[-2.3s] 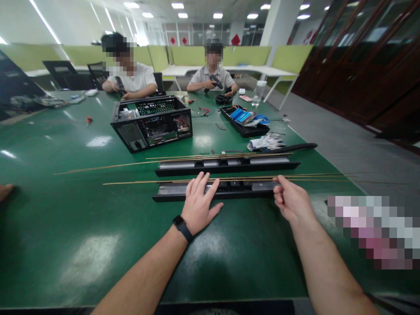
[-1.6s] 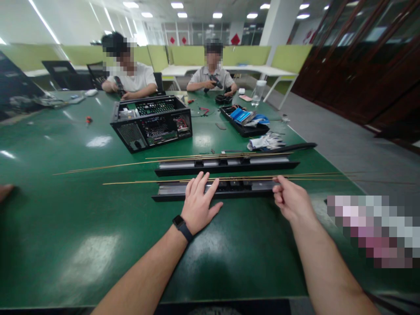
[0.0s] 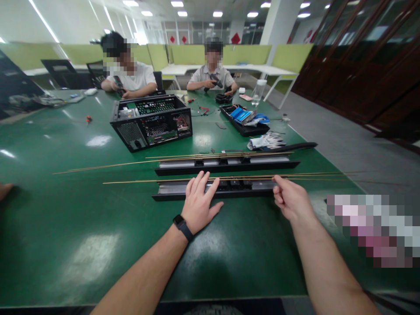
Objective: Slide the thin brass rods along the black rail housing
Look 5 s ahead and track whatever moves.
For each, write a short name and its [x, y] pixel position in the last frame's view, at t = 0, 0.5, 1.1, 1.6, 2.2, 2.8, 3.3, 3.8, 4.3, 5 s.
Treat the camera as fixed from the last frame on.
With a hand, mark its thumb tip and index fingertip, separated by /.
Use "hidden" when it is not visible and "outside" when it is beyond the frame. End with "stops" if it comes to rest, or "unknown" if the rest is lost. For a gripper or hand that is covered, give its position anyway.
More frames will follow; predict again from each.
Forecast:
thin brass rod: [268, 178] [271, 177] [275, 178] [273, 177] [280, 177] [278, 177] [283, 177] [286, 177] [292, 177] [298, 177]
right hand: [274, 175]/[275, 180] [278, 175]/[282, 181] [281, 175]/[285, 182] [279, 176]/[284, 183] [290, 176]/[294, 181] [283, 175]/[287, 182] [289, 175]/[293, 180] [294, 175]/[297, 180] [300, 176]/[304, 179] [305, 176]/[310, 178]

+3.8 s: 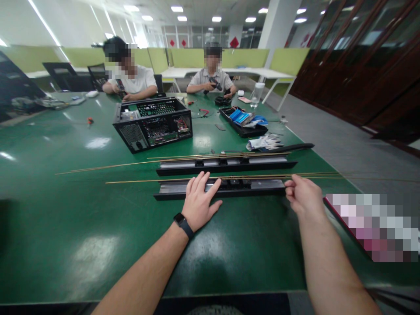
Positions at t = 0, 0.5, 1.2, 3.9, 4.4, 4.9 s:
thin brass rod: [283, 176] [289, 176] [295, 176] hidden [255, 169] [237, 180]
left hand: [220, 201]/[221, 180] [219, 199]/[221, 181] [219, 199]/[220, 181] [229, 203]/[232, 184] [233, 218]/[236, 197] [233, 221]/[233, 201]
right hand: [291, 175]/[295, 179] [297, 175]/[301, 178] [302, 175]/[307, 177] unknown

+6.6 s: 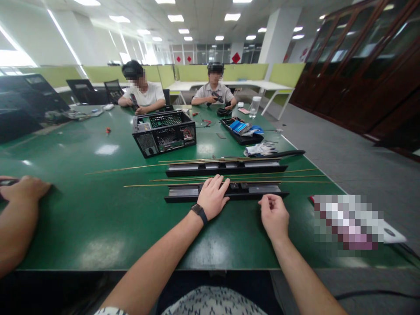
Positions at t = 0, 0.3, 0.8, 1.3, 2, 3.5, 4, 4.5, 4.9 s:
thin brass rod: [241, 183] [241, 183] [241, 183] [241, 183] [241, 183] [241, 183] [241, 183] [231, 180] [236, 177]
left hand: [228, 197]/[230, 180] [219, 194]/[217, 179] [213, 192]/[211, 179] [209, 192]/[212, 181] [209, 191]/[213, 181] [210, 192]/[213, 182] [210, 192]/[213, 182] [210, 192]/[213, 181] [208, 186]/[211, 177]
right hand: [264, 197]/[264, 197] [265, 195]/[265, 197] [265, 183]/[260, 187] [247, 186]/[249, 188] [225, 195]/[225, 189] [240, 190]/[248, 186] [240, 189]/[248, 189] [260, 180]/[258, 186] [262, 174]/[259, 179]

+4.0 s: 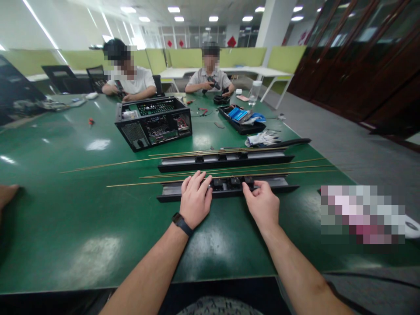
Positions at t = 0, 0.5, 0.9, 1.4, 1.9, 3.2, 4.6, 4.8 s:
thin brass rod: [237, 177] [237, 176] [242, 171] [238, 168] [236, 167] [237, 171] [247, 170] [244, 170]
left hand: [210, 189]/[213, 177] [210, 189]/[213, 176] [207, 183]/[211, 171] [207, 180]/[211, 171] [207, 180]/[212, 171] [207, 182]/[212, 174] [213, 183]/[214, 170] [214, 183]/[214, 170]
right hand: [245, 184]/[252, 184] [268, 173]/[264, 179] [269, 166]/[265, 172] [268, 165]/[264, 168] [268, 165]/[266, 167] [259, 171]/[258, 183] [277, 169]/[276, 170] [273, 169]/[271, 171]

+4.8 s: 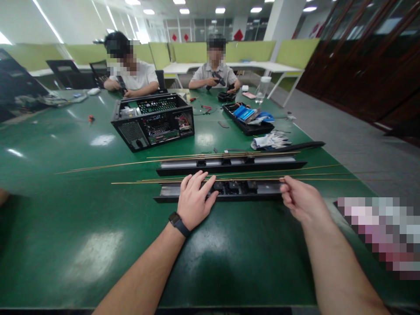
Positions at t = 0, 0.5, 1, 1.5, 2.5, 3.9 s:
thin brass rod: [251, 179] [244, 180] [246, 180] [238, 181] [228, 180] [227, 180]
right hand: [283, 177]/[281, 180] [280, 177]/[278, 178] [281, 176]/[280, 179] [277, 177]/[276, 179] [270, 177]/[268, 179] [271, 177]/[270, 180]

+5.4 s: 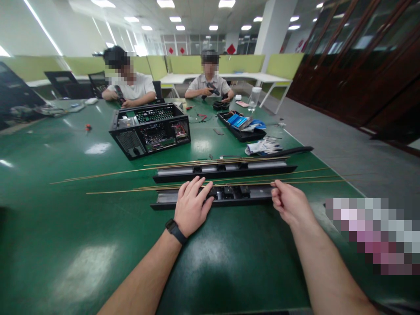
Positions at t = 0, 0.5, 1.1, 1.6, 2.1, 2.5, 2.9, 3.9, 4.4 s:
left hand: [211, 198]/[213, 184] [211, 198]/[213, 184] [211, 198]/[213, 184] [211, 198]/[213, 184] [211, 198]/[213, 183] [211, 198]/[211, 181] [211, 198]/[212, 182] [227, 197]/[226, 182] [228, 195]/[226, 183]

